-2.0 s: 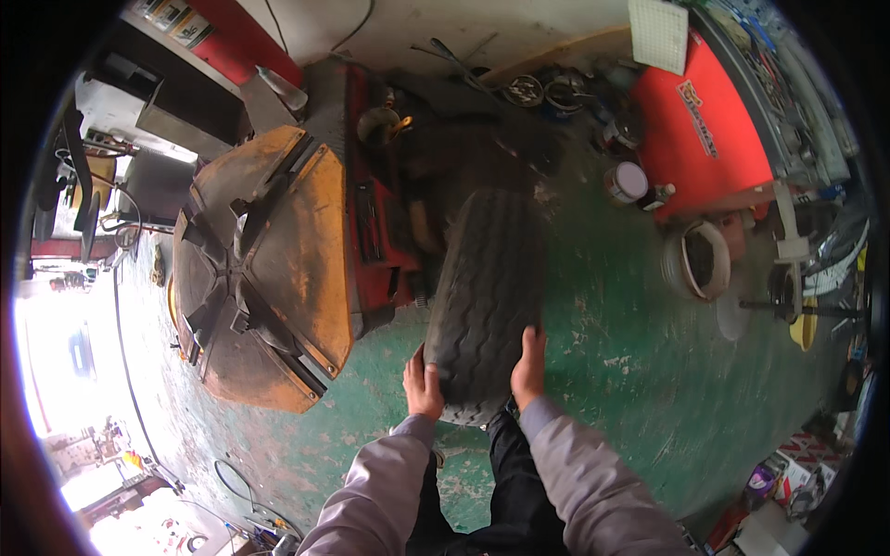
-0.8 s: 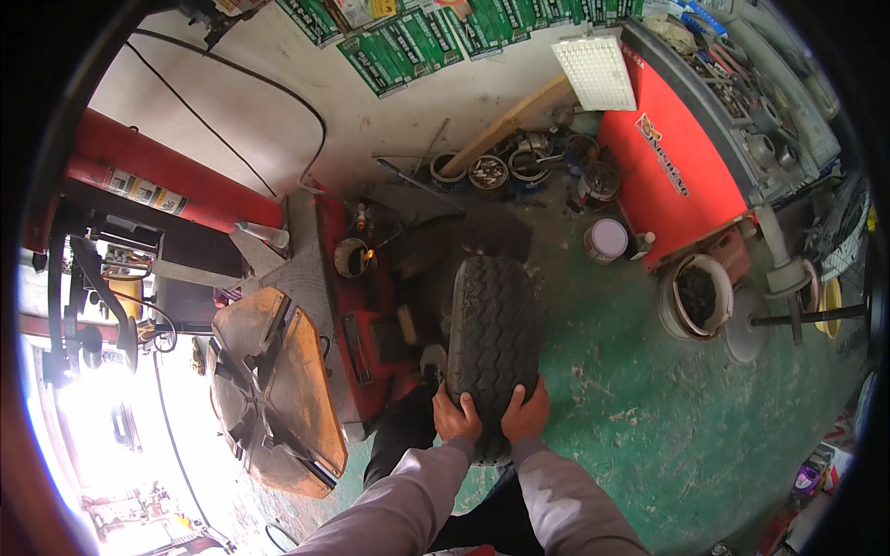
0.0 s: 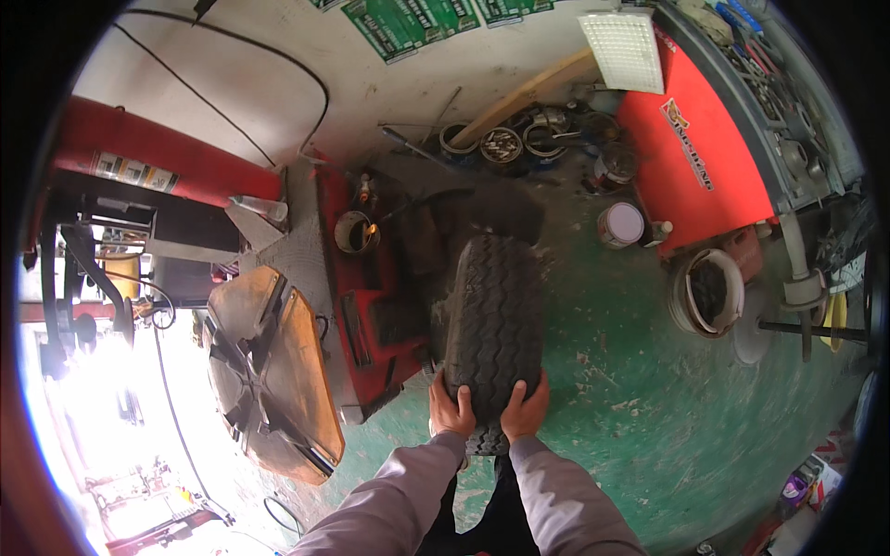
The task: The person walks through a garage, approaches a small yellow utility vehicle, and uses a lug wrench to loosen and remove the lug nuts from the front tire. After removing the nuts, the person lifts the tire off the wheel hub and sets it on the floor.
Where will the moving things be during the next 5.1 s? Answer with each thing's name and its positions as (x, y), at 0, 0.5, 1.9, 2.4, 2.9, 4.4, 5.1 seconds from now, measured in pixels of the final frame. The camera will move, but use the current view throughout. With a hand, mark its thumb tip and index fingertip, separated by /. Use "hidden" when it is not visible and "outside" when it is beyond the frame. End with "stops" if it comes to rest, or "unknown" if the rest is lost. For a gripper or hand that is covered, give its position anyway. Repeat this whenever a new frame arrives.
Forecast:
black tire on steel rim: (494, 334) (501, 354) (407, 357) (401, 343) (409, 342) (416, 345) (399, 342)
bead breaker arm with lever handle: (438, 163) (438, 163) (438, 163) (438, 163) (504, 166) (451, 262) (430, 251)
left hand: (465, 388)/(440, 371) (454, 395)/(469, 399) (429, 389)/(413, 358) (429, 390)/(415, 358) (427, 385)/(411, 350) (411, 361)/(399, 326) (421, 363)/(408, 330)
right hand: (520, 383)/(542, 369) (551, 399)/(546, 385) (439, 324)/(462, 334) (423, 178)/(457, 153) (529, 107)/(508, 127) (463, 230)/(452, 249) (435, 221)/(467, 225)

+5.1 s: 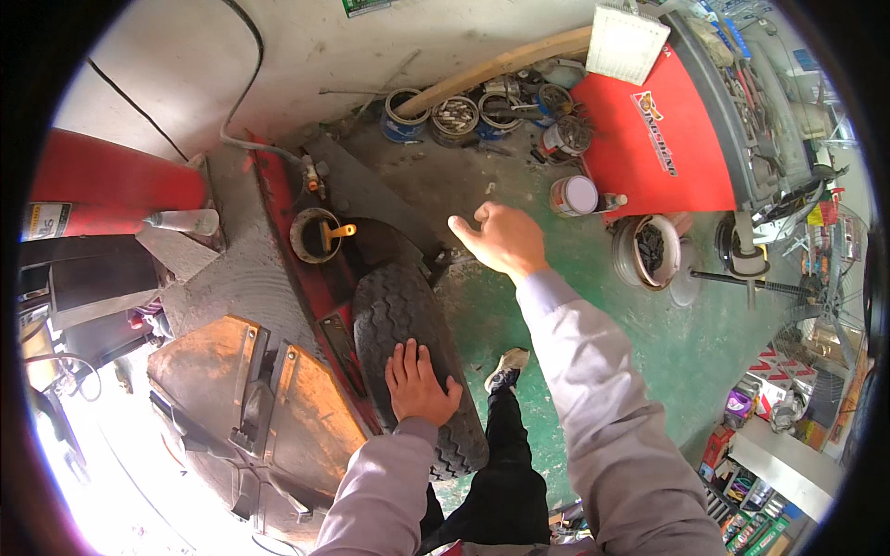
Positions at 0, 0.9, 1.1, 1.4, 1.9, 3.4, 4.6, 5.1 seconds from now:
black tire on steel rim: (414, 364) (428, 374) (430, 373) (432, 372) (432, 367) (425, 359) (438, 357) (440, 375)
bead breaker arm with lever handle: (445, 257) (438, 282) (437, 283) (435, 283) (439, 280) (422, 277) (451, 256) (464, 230)
left hand: (446, 381)/(423, 349) (431, 379)/(409, 347) (429, 378)/(409, 346) (428, 378)/(409, 346) (432, 376)/(411, 345) (416, 352)/(399, 321) (451, 362)/(429, 332) (482, 416)/(459, 389)
right hand: (457, 224)/(484, 223) (440, 240)/(459, 231) (441, 238)/(457, 232) (444, 234)/(457, 232) (449, 221)/(463, 219) (441, 218)/(454, 216) (469, 188)/(480, 185) (485, 177)/(498, 176)

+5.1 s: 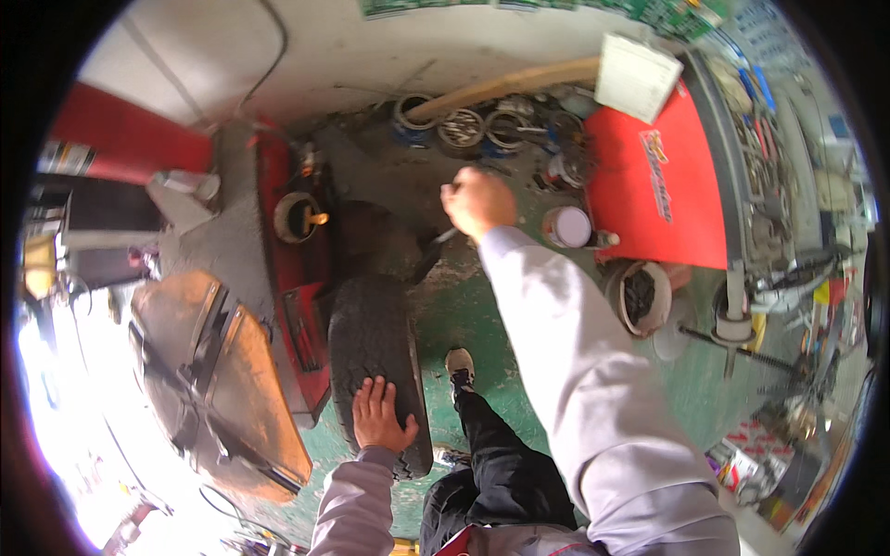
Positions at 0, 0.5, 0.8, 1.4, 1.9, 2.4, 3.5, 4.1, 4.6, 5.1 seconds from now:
black tire on steel rim: (377, 368) (384, 420) (396, 456) (422, 493) (424, 461) (437, 420) (355, 344) (359, 349) (365, 338) (371, 343)
bead breaker arm with lever handle: (442, 239) (442, 166) (402, 140) (402, 140) (402, 140) (402, 140) (402, 140) (471, 150) (478, 191) (424, 246)
left hand: (408, 417)/(390, 386) (435, 500)/(423, 481) (452, 527)/(432, 514) (439, 535)/(445, 509) (415, 492)/(417, 480) (474, 474)/(438, 462) (382, 360)/(358, 329) (381, 350)/(357, 318) stops
right hand: (448, 189)/(464, 191) (391, 89)/(404, 93) (336, 426)/(331, 405) (430, 522)/(417, 502) (491, 467)/(507, 440) (500, 407)/(515, 387) (396, 190)/(427, 169) (492, 87)/(469, 104) (509, 144)/(504, 156) (467, 212)/(455, 227)

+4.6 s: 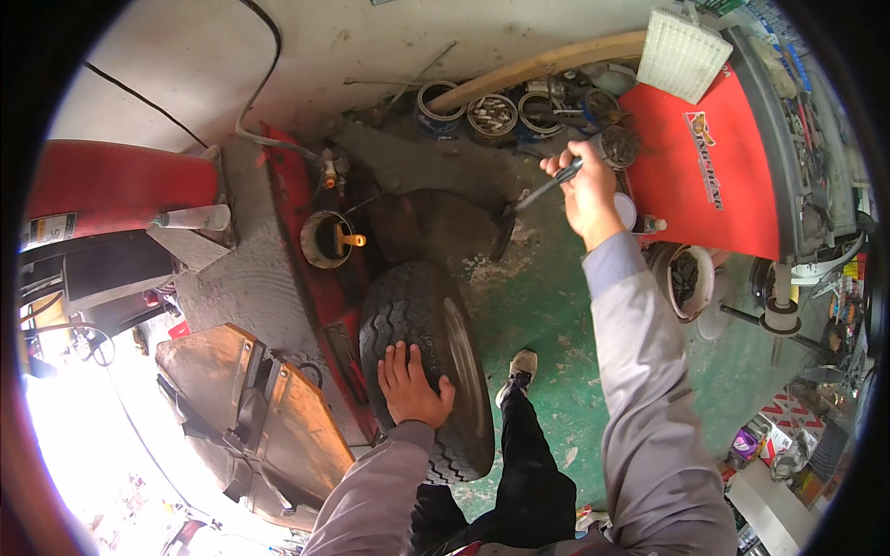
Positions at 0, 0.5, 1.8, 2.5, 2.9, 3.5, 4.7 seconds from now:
black tire on steel rim: (424, 368) (432, 373) (445, 379) stops
bead breaker arm with lever handle: (535, 195) (484, 265) (460, 285) (457, 279) (451, 285) (449, 287) (463, 279)
right hand: (571, 142)/(566, 157) (534, 226)/(522, 245) (466, 291)/(471, 287) (467, 293)/(466, 277) (462, 299)/(460, 280) (456, 305)/(454, 285) (456, 307)/(464, 284)

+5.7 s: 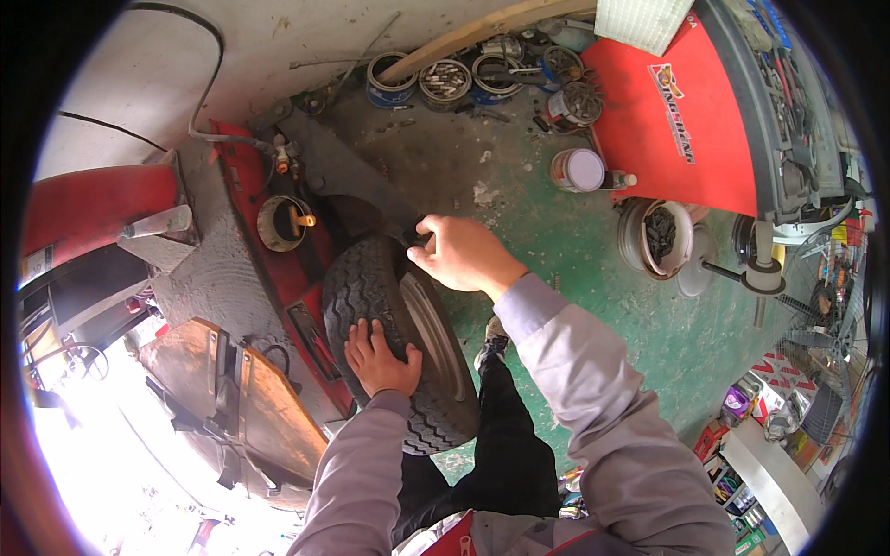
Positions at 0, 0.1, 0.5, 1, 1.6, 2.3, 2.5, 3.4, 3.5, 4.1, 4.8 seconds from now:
bead breaker arm with lever handle: (416, 239) (416, 239) (413, 238) (402, 248) (397, 253) (404, 245) (403, 243) (412, 250) (408, 252) (393, 245) (400, 240)
right hand: (413, 254)/(426, 235) (413, 253)/(426, 234) (414, 259)/(426, 236) (406, 287)/(408, 261) (405, 277)/(405, 261) (412, 258)/(419, 246) (413, 254)/(420, 244) (414, 268)/(421, 252) (417, 278)/(421, 259) (409, 280)/(417, 269) (416, 289)/(422, 273)

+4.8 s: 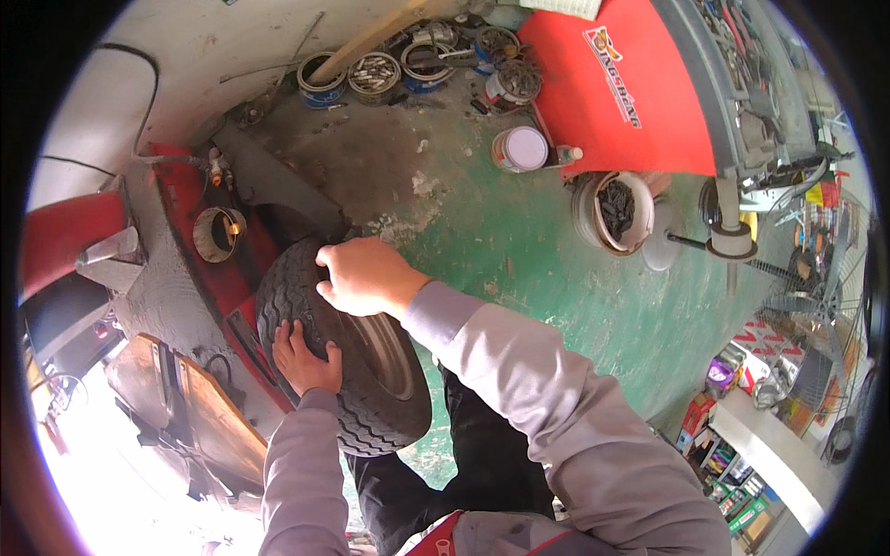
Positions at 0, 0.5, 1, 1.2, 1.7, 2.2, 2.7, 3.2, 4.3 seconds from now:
black tire on steel rim: (345, 347) (332, 354) (320, 373) (340, 353) (347, 339) (350, 337) (350, 347) (326, 375) (337, 344)
bead breaker arm with lever handle: (338, 239) (464, 196) (464, 196) (464, 196) (464, 196) (464, 196) (464, 196) (464, 196) (412, 161)
left hand: (328, 347)/(297, 323) (331, 340)/(300, 318) (312, 342)/(282, 323) (310, 428)/(297, 414) (345, 408)/(358, 394) (351, 404)/(363, 390) (344, 413)/(356, 396) (373, 427)/(328, 407) (367, 369)/(325, 340)
right hand: (327, 285)/(334, 268) (372, 285)/(387, 258) (428, 392)/(430, 382) (421, 385)/(421, 379) (419, 383)/(408, 387) (421, 381)/(408, 383) (419, 386)/(401, 389) (383, 333)/(384, 337) (450, 108)/(441, 130)

